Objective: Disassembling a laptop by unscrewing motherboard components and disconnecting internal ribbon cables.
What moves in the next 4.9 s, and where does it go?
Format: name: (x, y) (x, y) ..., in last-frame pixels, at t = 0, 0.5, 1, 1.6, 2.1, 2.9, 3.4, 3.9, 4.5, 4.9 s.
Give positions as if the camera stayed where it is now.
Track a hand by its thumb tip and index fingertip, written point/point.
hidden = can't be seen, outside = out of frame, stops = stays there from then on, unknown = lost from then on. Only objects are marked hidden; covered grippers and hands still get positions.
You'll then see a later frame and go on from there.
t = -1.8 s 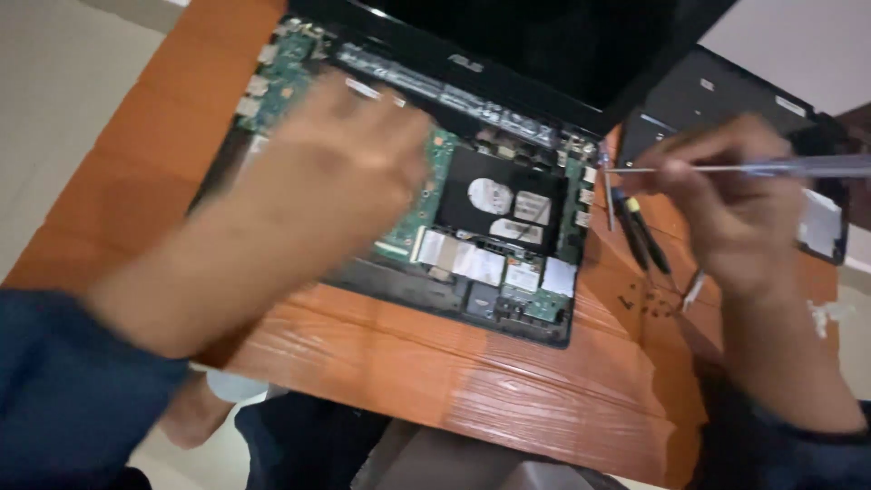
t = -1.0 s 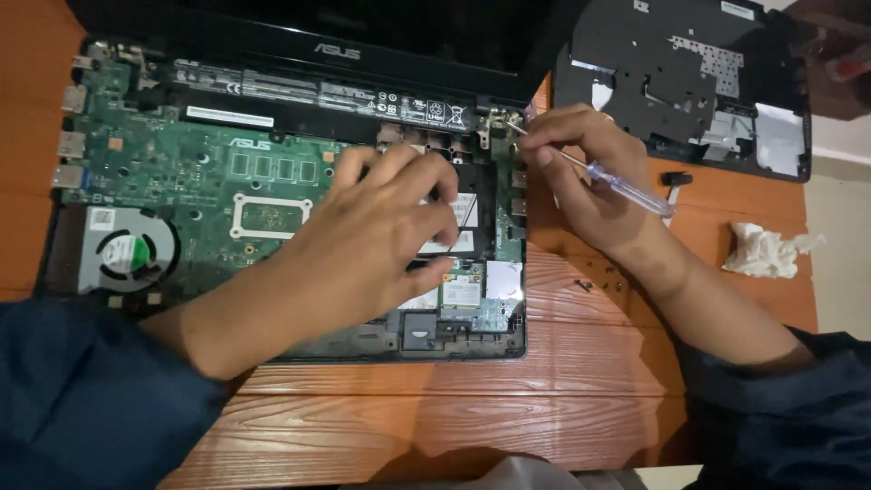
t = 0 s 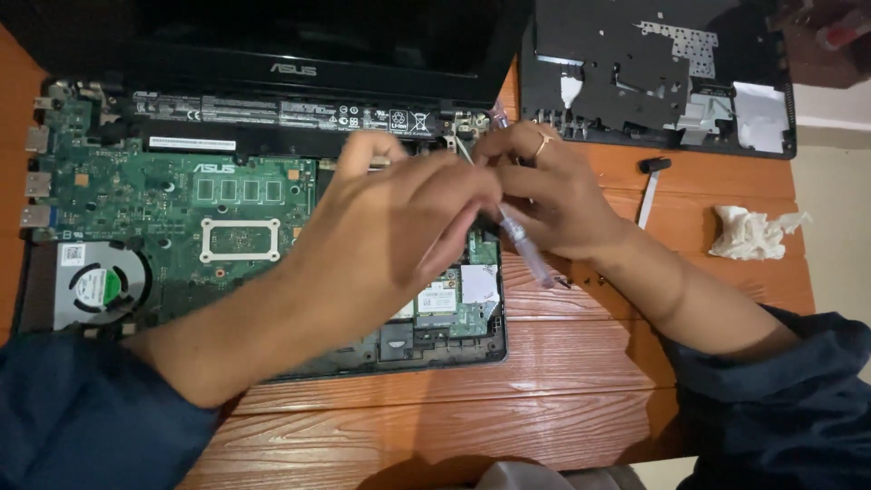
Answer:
clear purple-handled screwdriver: (506, 220) (549, 172) (546, 188) (563, 169) (539, 190) (536, 198) (533, 196) (526, 205) (509, 222) (504, 230)
thin black antenna wire: (464, 196) (492, 156) (492, 170) (503, 152) (481, 168) (475, 176) (476, 175) (473, 180) stops
left hand: (473, 218)/(492, 201) (416, 164)/(424, 152) (412, 168)/(434, 139) (401, 160)/(428, 131) (398, 167)/(438, 150) (423, 169)/(446, 156) (412, 180)/(448, 160) (408, 182)/(444, 159) (406, 183)/(447, 171) (417, 187)/(455, 166)
right hand: (478, 190)/(473, 187) (483, 171)/(479, 158) (492, 164)/(482, 162) (504, 140)/(494, 143) (475, 178)/(469, 173) (466, 192)/(471, 181) (466, 187)/(471, 182) (464, 191)/(466, 184) (479, 180)/(473, 186) (492, 175)/(476, 185)

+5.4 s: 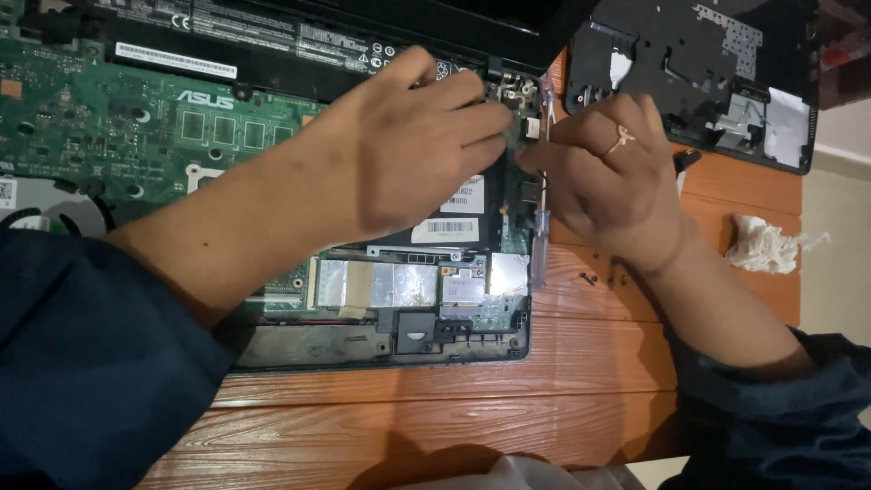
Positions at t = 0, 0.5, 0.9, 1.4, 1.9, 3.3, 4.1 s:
thin black antenna wire: (517, 157) (519, 164) (517, 163) (510, 168) (522, 162) (521, 179) (529, 165)
left hand: (456, 148)/(486, 143) (455, 166)/(480, 160) (453, 170)/(478, 163) (455, 172)/(485, 158) (459, 159)/(493, 139) (456, 181)/(482, 156) (446, 153)/(482, 142)
right hand: (574, 137)/(528, 154) (550, 137)/(521, 151) (537, 139)/(523, 152) (556, 152)/(519, 167) (517, 168)/(519, 165) (520, 180)/(526, 177) (527, 163)/(517, 165)

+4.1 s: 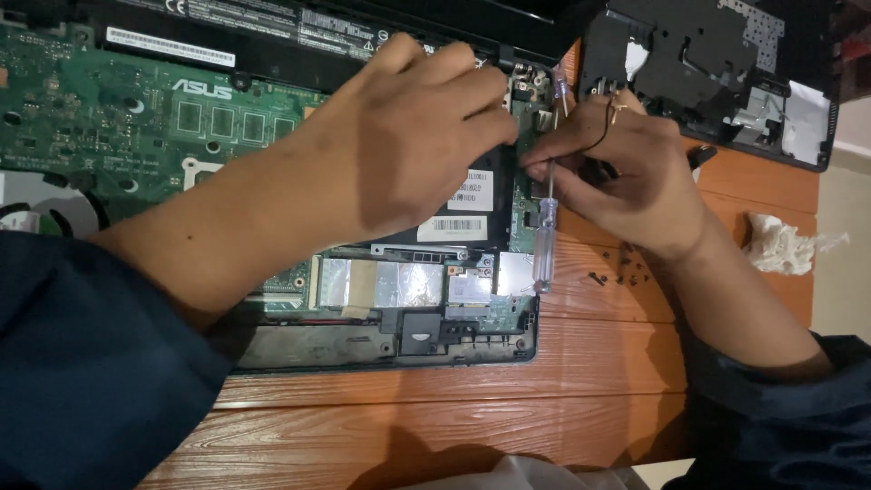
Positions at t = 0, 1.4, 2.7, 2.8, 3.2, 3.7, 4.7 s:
clear purple-handled screwdriver: (548, 201) (570, 276) (543, 286) (540, 283) (540, 297) (536, 301) (567, 263)
thin black antenna wire: (540, 162) (547, 219) (523, 237) (521, 237) (520, 246) (513, 248) (534, 212)
left hand: (453, 148)/(491, 137) (465, 169)/(503, 163) (469, 213)/(484, 207) (466, 222)/(487, 215) (475, 212)/(493, 216) (477, 220)/(479, 220) (476, 233)/(505, 220)
right hand: (538, 160)/(528, 162) (547, 225)/(553, 220) (522, 240)/(521, 232) (520, 241)/(518, 231) (519, 251)/(528, 244) (527, 256)/(522, 245) (545, 229)/(543, 207)

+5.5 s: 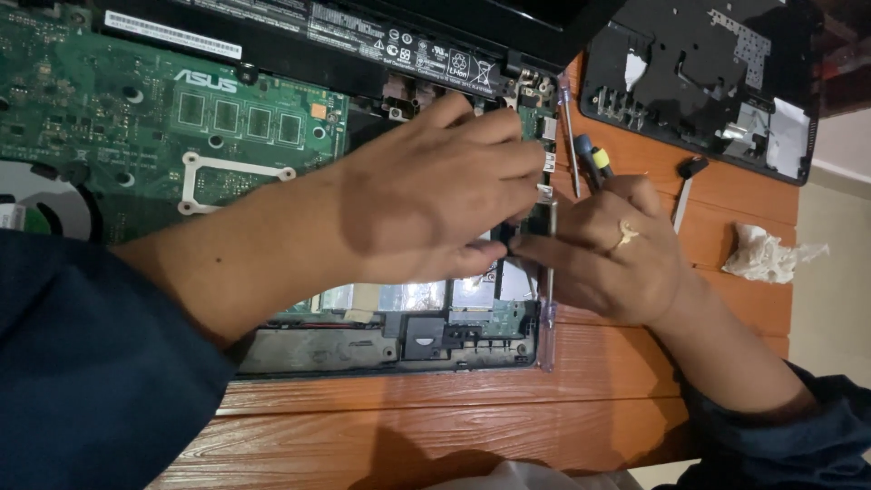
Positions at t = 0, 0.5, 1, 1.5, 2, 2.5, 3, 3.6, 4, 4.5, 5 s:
clear purple-handled screwdriver: (550, 299) (523, 314) (585, 265) (585, 262) (573, 261) (552, 274) (540, 297) (532, 291) (543, 304) (534, 317) (526, 327)
thin black antenna wire: (513, 242) (502, 253) (543, 218) (537, 222) (531, 221) (519, 227) (515, 242) (523, 240) (506, 250) (496, 252) (490, 252)
left hand: (495, 260)/(509, 208) (490, 273)/(501, 208) (487, 258)/(499, 216) (476, 232)/(502, 212) (474, 235)/(506, 215) (479, 232)/(498, 217) (483, 243)/(493, 219) (516, 250)/(492, 218) (495, 262)/(499, 213) (476, 277)/(496, 215) (466, 288)/(496, 224)
right hand: (526, 244)/(523, 238) (499, 276)/(509, 251) (551, 220)/(553, 212) (546, 227)/(547, 222) (542, 225)/(536, 218) (539, 223)/(527, 227) (523, 242)/(524, 243) (512, 254)/(519, 244) (519, 253)/(513, 245) (506, 254)/(507, 249) (513, 253)/(505, 254)

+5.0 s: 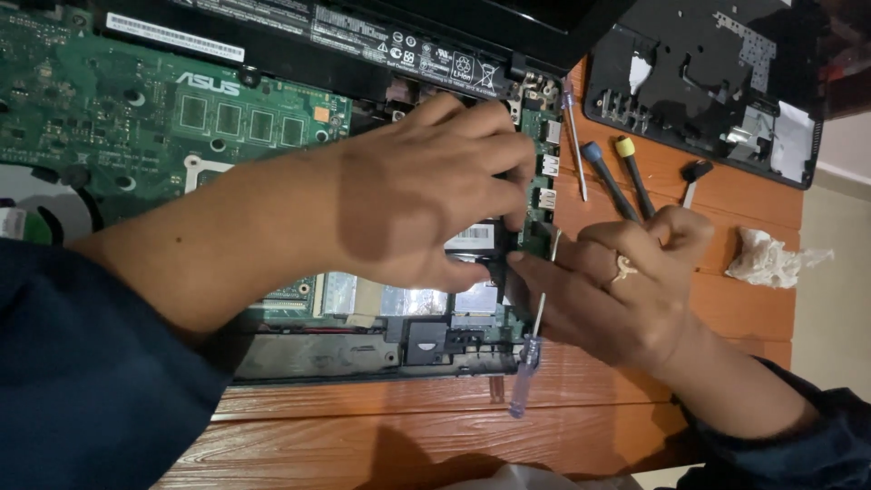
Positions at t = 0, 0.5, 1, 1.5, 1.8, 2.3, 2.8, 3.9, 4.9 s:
clear purple-handled screwdriver: (535, 335) (556, 337) (560, 333) (513, 336) (493, 327) (497, 324) stops
thin black antenna wire: (498, 259) (494, 260) (493, 263) (473, 268) (466, 253) (467, 254) (483, 258) (486, 266) (483, 268)
left hand: (474, 294)/(504, 230) (462, 276)/(506, 232) (439, 282)/(456, 274) (444, 269)/(473, 264) (451, 245)/(485, 226) (444, 243)/(464, 246) (459, 258)/(427, 284) (440, 277)/(458, 278) (458, 301)/(457, 286)
right hand: (522, 260)/(514, 260) (519, 266)/(510, 255) (521, 266)/(513, 253) (496, 274)/(494, 266) (509, 245)/(480, 256) (500, 245)/(474, 259) (495, 255)/(497, 263) (498, 259)/(496, 263) (507, 252)/(505, 264)

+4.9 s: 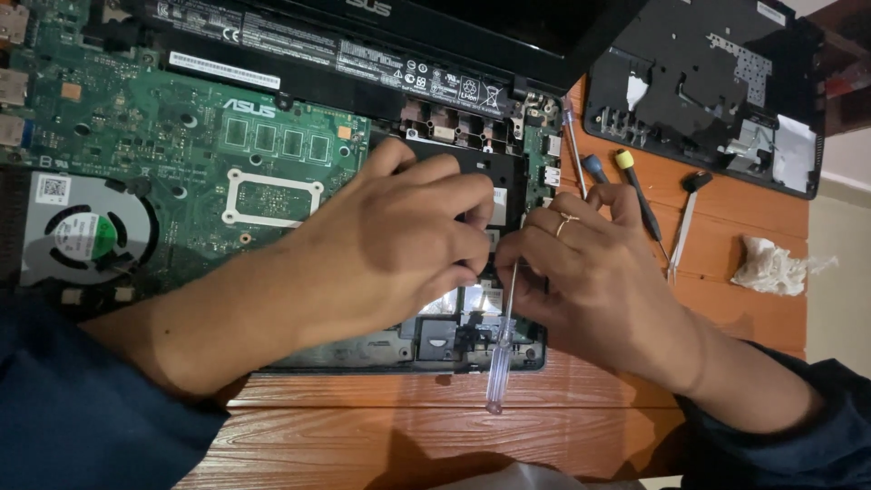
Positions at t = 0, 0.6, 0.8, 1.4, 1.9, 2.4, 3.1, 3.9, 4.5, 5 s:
clear purple-handled screwdriver: (506, 321) (507, 322) (506, 322) (505, 324) (496, 320) (523, 320) (498, 323) (522, 320) (543, 323) (526, 320)
thin black antenna wire: (487, 269) (486, 271) (488, 272) (489, 271) (484, 268) (470, 265) (472, 270) stops
left hand: (464, 301)/(463, 286) (467, 282)/(462, 289) (469, 273)/(463, 292) (468, 278)/(465, 291) (470, 287)/(461, 293) (457, 283)/(464, 262) (457, 296)/(461, 276) (464, 294)/(461, 272) stops
right hand: (510, 255)/(508, 266) (516, 260)/(509, 270) (515, 258)/(512, 270) (524, 250)/(516, 271) (493, 276)/(490, 258) (507, 276)/(489, 260) (484, 274)/(481, 268) (489, 272)/(495, 283) (483, 289)/(485, 272) (487, 276)/(486, 267)

